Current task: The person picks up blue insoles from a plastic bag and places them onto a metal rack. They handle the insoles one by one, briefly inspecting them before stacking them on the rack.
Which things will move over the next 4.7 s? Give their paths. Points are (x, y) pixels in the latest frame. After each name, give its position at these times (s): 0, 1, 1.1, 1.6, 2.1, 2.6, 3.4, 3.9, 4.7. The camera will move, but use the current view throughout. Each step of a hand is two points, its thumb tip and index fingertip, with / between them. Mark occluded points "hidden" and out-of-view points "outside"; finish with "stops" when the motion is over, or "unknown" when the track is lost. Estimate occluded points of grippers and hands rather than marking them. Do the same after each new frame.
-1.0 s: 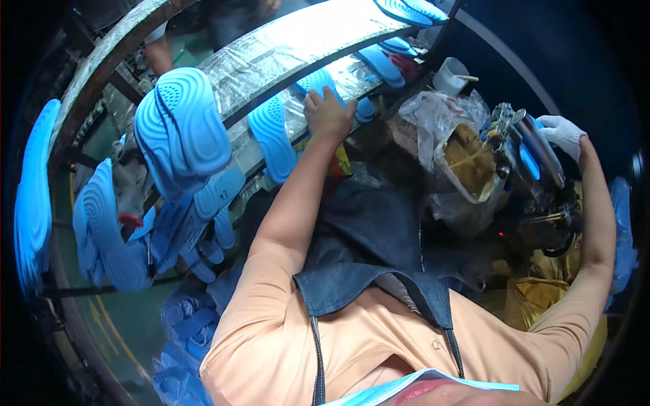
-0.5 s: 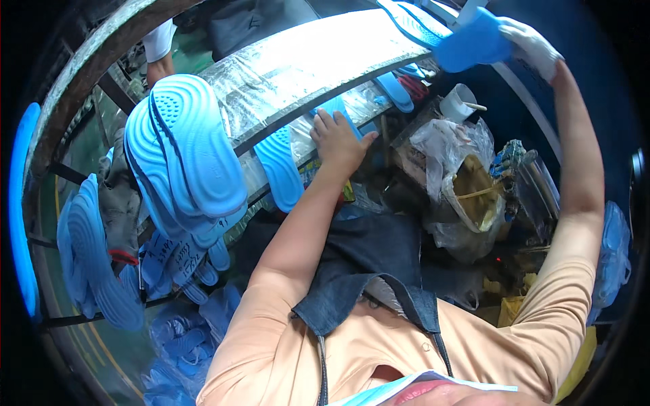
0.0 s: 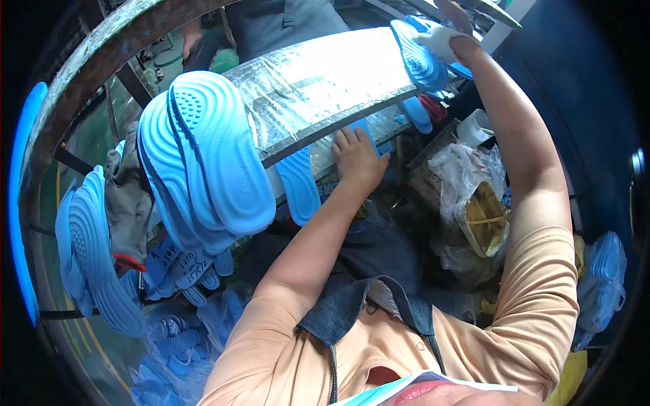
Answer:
blue insole: (418, 57) (435, 53) stops
blue insole: (359, 133) (531, 267) (540, 300) (532, 260) (547, 215) (507, 104) (404, 60) stops
blue insole: (299, 183) (299, 183) (299, 183) (299, 183) (299, 183) (299, 183) (299, 183) (299, 183) (315, 154)
left hand: (384, 156)/(354, 128) (487, 269)/(503, 200) (502, 302)/(522, 238) (495, 259)/(492, 250) (331, 166)/(303, 144) (330, 170)/(301, 143) (337, 172)/(310, 143) (330, 170)/(302, 142) (328, 172)/(301, 143)
right hand: (411, 44)/(424, 43) (584, 213)/(586, 187) (589, 221)/(592, 196) (574, 213)/(570, 205) (558, 198)/(552, 188) (525, 75)/(512, 69) (479, 64)/(478, 61) (474, 97)/(471, 94) (464, 82)/(460, 78)

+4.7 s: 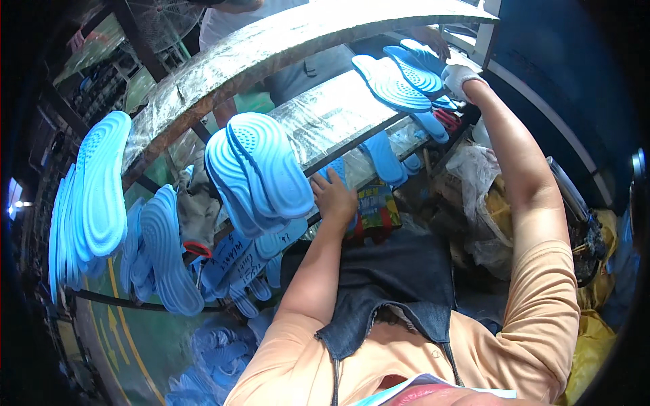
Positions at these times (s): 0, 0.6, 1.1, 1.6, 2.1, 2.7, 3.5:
blue insole: (334, 174) (361, 198) (534, 249) (553, 208) (558, 147) (354, 108) (353, 102)
blue insole: (384, 157) (384, 157) (384, 157) (384, 157) (384, 157) (383, 156) (400, 183)
left hand: (352, 191)/(325, 170) (353, 184)/(360, 172) (527, 228)/(535, 228) (414, 169)/(395, 151) (395, 166)/(376, 147) (389, 171)/(373, 148) (396, 173)/(407, 148)
right hand: (449, 85)/(445, 82) (537, 108)/(528, 98) (594, 166)/(589, 152) (566, 175)/(559, 173) (566, 128)/(560, 123) (365, 81)/(363, 81) (460, 76)/(449, 69)

